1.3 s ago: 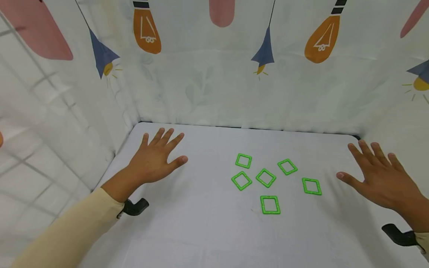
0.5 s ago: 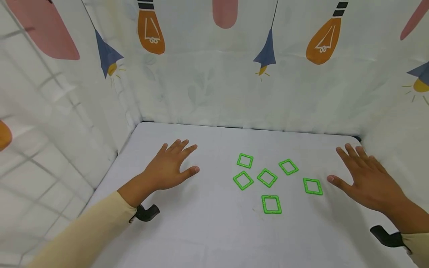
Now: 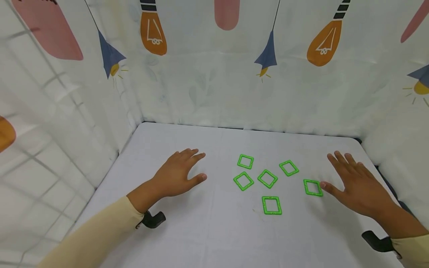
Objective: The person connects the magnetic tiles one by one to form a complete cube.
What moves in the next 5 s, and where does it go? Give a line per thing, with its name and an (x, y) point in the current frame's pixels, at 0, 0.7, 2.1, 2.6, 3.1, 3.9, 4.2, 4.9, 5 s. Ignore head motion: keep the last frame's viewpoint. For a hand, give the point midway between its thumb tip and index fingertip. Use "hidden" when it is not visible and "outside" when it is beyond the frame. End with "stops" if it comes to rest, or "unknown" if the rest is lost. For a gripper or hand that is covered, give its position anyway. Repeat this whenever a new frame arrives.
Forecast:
left hand: (198, 166) (204, 174) (211, 186) (213, 189) (215, 193) (218, 197) (219, 199) (222, 201) (222, 202)
right hand: (323, 171) (315, 176) (296, 189) (287, 193) (281, 197) (274, 204) (272, 206) (270, 209) (269, 209)

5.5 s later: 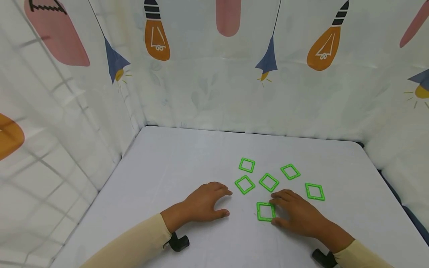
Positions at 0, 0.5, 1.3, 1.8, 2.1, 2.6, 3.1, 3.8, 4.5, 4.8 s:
green square magnetic tile: (266, 211) (261, 212) (252, 211) (247, 211) (245, 211) stops
left hand: (224, 206) (225, 207) (229, 209) (230, 210) stops
right hand: (265, 216) (260, 215) (250, 215) (246, 215) (244, 215) (243, 215) (243, 215) (248, 213) (263, 205) (269, 201)

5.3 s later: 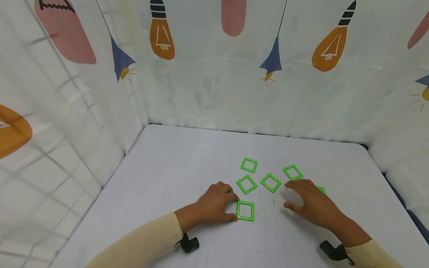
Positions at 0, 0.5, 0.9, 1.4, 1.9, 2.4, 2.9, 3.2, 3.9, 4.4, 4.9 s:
right hand: (280, 198) (292, 194) (298, 193) (305, 193) (312, 194) (316, 195) (319, 194) stops

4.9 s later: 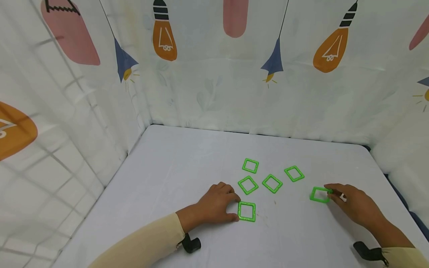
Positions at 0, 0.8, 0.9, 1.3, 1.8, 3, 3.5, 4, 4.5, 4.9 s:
green square magnetic tile: (321, 194) (310, 191) (309, 191) (304, 190) (297, 190) (285, 189) (280, 189) (276, 189) (271, 189) (270, 189)
right hand: (323, 195) (313, 193) (312, 193) (307, 193) (301, 193) (288, 192) (283, 192) (279, 192) (274, 193) (272, 193)

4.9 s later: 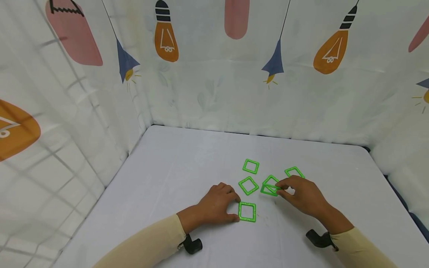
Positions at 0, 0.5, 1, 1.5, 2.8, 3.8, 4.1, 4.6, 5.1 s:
green square magnetic tile: (270, 190) (267, 191) (263, 190) (259, 191) (252, 195) (249, 198) stops
left hand: (234, 212) (234, 213) (234, 212) (234, 212) (233, 212) (233, 213) (233, 213) (232, 212) (237, 201)
right hand: (273, 193) (269, 194) (264, 194) (261, 195) (253, 198) (250, 201) stops

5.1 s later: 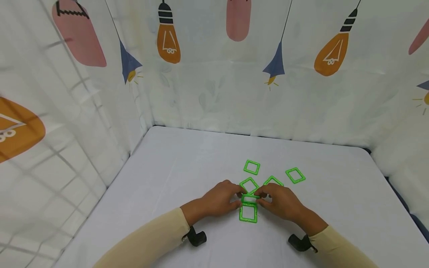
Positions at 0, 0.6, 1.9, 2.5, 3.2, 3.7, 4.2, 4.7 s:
left hand: (238, 202) (239, 202) (238, 203) (235, 209) (233, 213) stops
right hand: (251, 203) (251, 201) (253, 219) (257, 214) (257, 208) (264, 203) (274, 189) (274, 190)

